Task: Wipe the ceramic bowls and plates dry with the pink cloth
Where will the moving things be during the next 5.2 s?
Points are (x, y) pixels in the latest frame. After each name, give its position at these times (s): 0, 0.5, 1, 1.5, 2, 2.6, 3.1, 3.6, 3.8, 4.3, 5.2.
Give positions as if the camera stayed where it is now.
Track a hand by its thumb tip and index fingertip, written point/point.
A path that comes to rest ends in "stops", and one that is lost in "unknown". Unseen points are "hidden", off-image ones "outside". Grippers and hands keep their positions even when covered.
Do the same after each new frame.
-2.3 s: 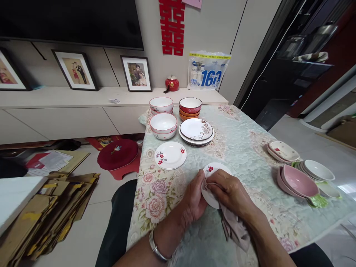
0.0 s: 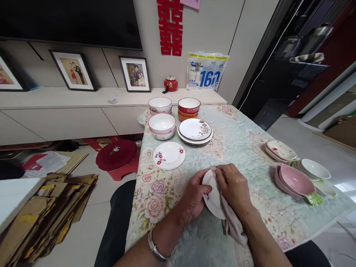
small white plate with red flowers: (216, 194) (216, 192) (214, 194) (212, 196) (213, 192) (212, 188) (209, 188) (209, 191) (209, 190) (210, 193) (212, 193)
left hand: (214, 192)/(215, 173) (211, 195)/(213, 173) (211, 195)/(212, 174) (212, 194)/(213, 176) (208, 192)/(208, 172) (206, 189)/(207, 170) (208, 192)/(210, 170) (209, 193)/(208, 173) (209, 194)/(211, 173) (213, 196)/(214, 178) (213, 194)/(214, 172)
right hand: (219, 171)/(215, 170) (222, 169)/(220, 169) (214, 173)/(210, 171) (210, 176)/(206, 174) (221, 170)/(219, 169) (223, 170)/(221, 169) (211, 176)/(209, 179) (208, 179)/(205, 182) (212, 176)/(209, 178) (207, 178)/(204, 178) (215, 173)/(212, 173)

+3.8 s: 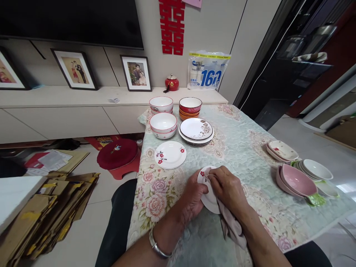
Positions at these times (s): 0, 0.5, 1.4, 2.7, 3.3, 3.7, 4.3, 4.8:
small white plate with red flowers: (211, 190) (211, 192) (214, 193) (212, 188) (211, 189) (206, 180) (209, 182) (215, 193)
left hand: (210, 194)/(213, 173) (215, 196)/(215, 177) (214, 193)/(215, 172) (207, 187)/(209, 166) (208, 171)/(207, 173) (199, 167)/(200, 167) (204, 171)/(205, 162) (215, 195)/(219, 171)
right hand: (213, 175)/(210, 177) (209, 178)/(205, 177) (216, 172)/(213, 172) (214, 175)/(212, 177) (212, 175)/(210, 178) (212, 182)/(214, 189) (214, 178)/(216, 184) (217, 171)/(215, 171)

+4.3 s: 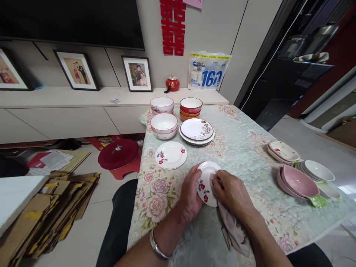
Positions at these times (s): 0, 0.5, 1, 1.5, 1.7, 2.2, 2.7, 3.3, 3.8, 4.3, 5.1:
small white plate with red flowers: (210, 183) (215, 194) (213, 187) (208, 179) (209, 181) (212, 185) (206, 179) (210, 182) (206, 177) (213, 178) (221, 176)
pink cloth: (234, 226) (231, 222) (232, 220) (233, 227) (232, 222) (233, 228) (233, 224) (233, 224) (233, 222) (235, 215) (238, 211)
left hand: (205, 172)/(206, 163) (216, 196)/(219, 171) (212, 191)/(214, 166) (200, 169)/(204, 162) (202, 169)/(205, 163) (207, 171)/(209, 169) (199, 167)/(202, 162) (204, 169)/(206, 163) (198, 166)/(199, 158) (200, 165)/(201, 157) (216, 188)/(225, 175)
right hand: (215, 179)/(217, 184) (217, 171)/(215, 172) (221, 170)/(220, 169) (210, 185)/(210, 189) (218, 175)/(217, 177) (207, 185)/(204, 189) (216, 179)/(217, 184) (216, 174)/(216, 178) (219, 173)/(218, 175) (224, 169)/(222, 165) (240, 161)/(227, 161)

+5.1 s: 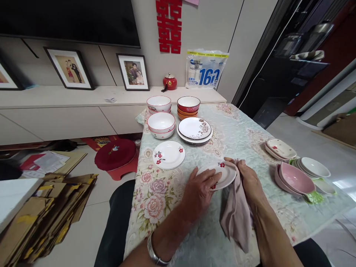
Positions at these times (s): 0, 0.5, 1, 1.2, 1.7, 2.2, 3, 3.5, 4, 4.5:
small white plate with red flowers: (219, 175) (218, 183) (217, 183) (215, 186) (212, 179) (205, 163) (236, 157) (255, 155) (258, 154) (261, 155)
pink cloth: (236, 210) (233, 211) (232, 225) (231, 213) (231, 222) (230, 213) (235, 219) stops
left hand: (215, 187)/(223, 174) (226, 187)/(224, 181) (228, 198)/(224, 186) (228, 198)/(224, 181) (203, 166)/(213, 168) (207, 172)/(208, 160) (215, 197)/(235, 189) (215, 200)/(231, 190) stops
right hand: (238, 160)/(226, 160) (227, 165)/(227, 164) (208, 183)/(200, 182) (220, 169)/(215, 166) (212, 177)/(209, 177) (220, 171)/(218, 180) (244, 161)/(244, 165) (254, 160)/(258, 161) (254, 164)/(259, 162) (257, 166)/(262, 164)

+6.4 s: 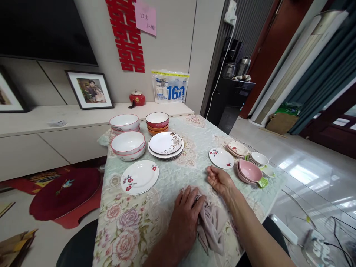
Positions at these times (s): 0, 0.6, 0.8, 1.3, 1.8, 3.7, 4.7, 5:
pink cloth: (211, 224) (211, 224) (211, 224) (211, 224) (211, 224) (197, 202) (200, 219) (203, 215)
small white plate with red flowers: (140, 177) (140, 177) (140, 177) (142, 177) (150, 179) hidden (186, 194) (186, 199)
left hand: (194, 213)/(206, 197) (152, 190)/(160, 174) (132, 183)/(124, 168) (133, 187)/(125, 171) (140, 186)/(132, 171) unknown
right hand: (212, 162)/(209, 163) (168, 176)/(167, 174) (164, 176)/(163, 171) (155, 174)/(158, 172) (159, 175)/(167, 177) (193, 178)/(192, 176) (183, 191)/(177, 188) (190, 180)/(189, 177)

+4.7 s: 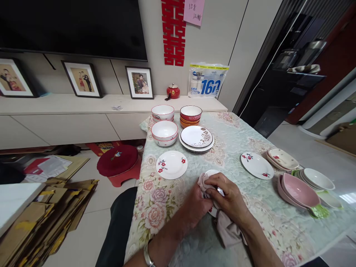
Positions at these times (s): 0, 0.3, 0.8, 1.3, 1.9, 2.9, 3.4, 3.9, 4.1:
left hand: (215, 203)/(218, 180) (214, 207)/(219, 182) (217, 201)/(217, 175) (215, 203)/(220, 184) (217, 199)/(217, 180) (211, 195)/(213, 180) (218, 201)/(220, 179) (217, 204)/(223, 190) (215, 204)/(221, 183)
right hand: (210, 187)/(205, 183) (219, 179)/(217, 176) (228, 174)/(228, 172) (215, 183)/(211, 182) (228, 174)/(229, 176) (224, 176)/(225, 176) (228, 175)/(227, 176) (219, 179)/(215, 174) (227, 175)/(224, 171)

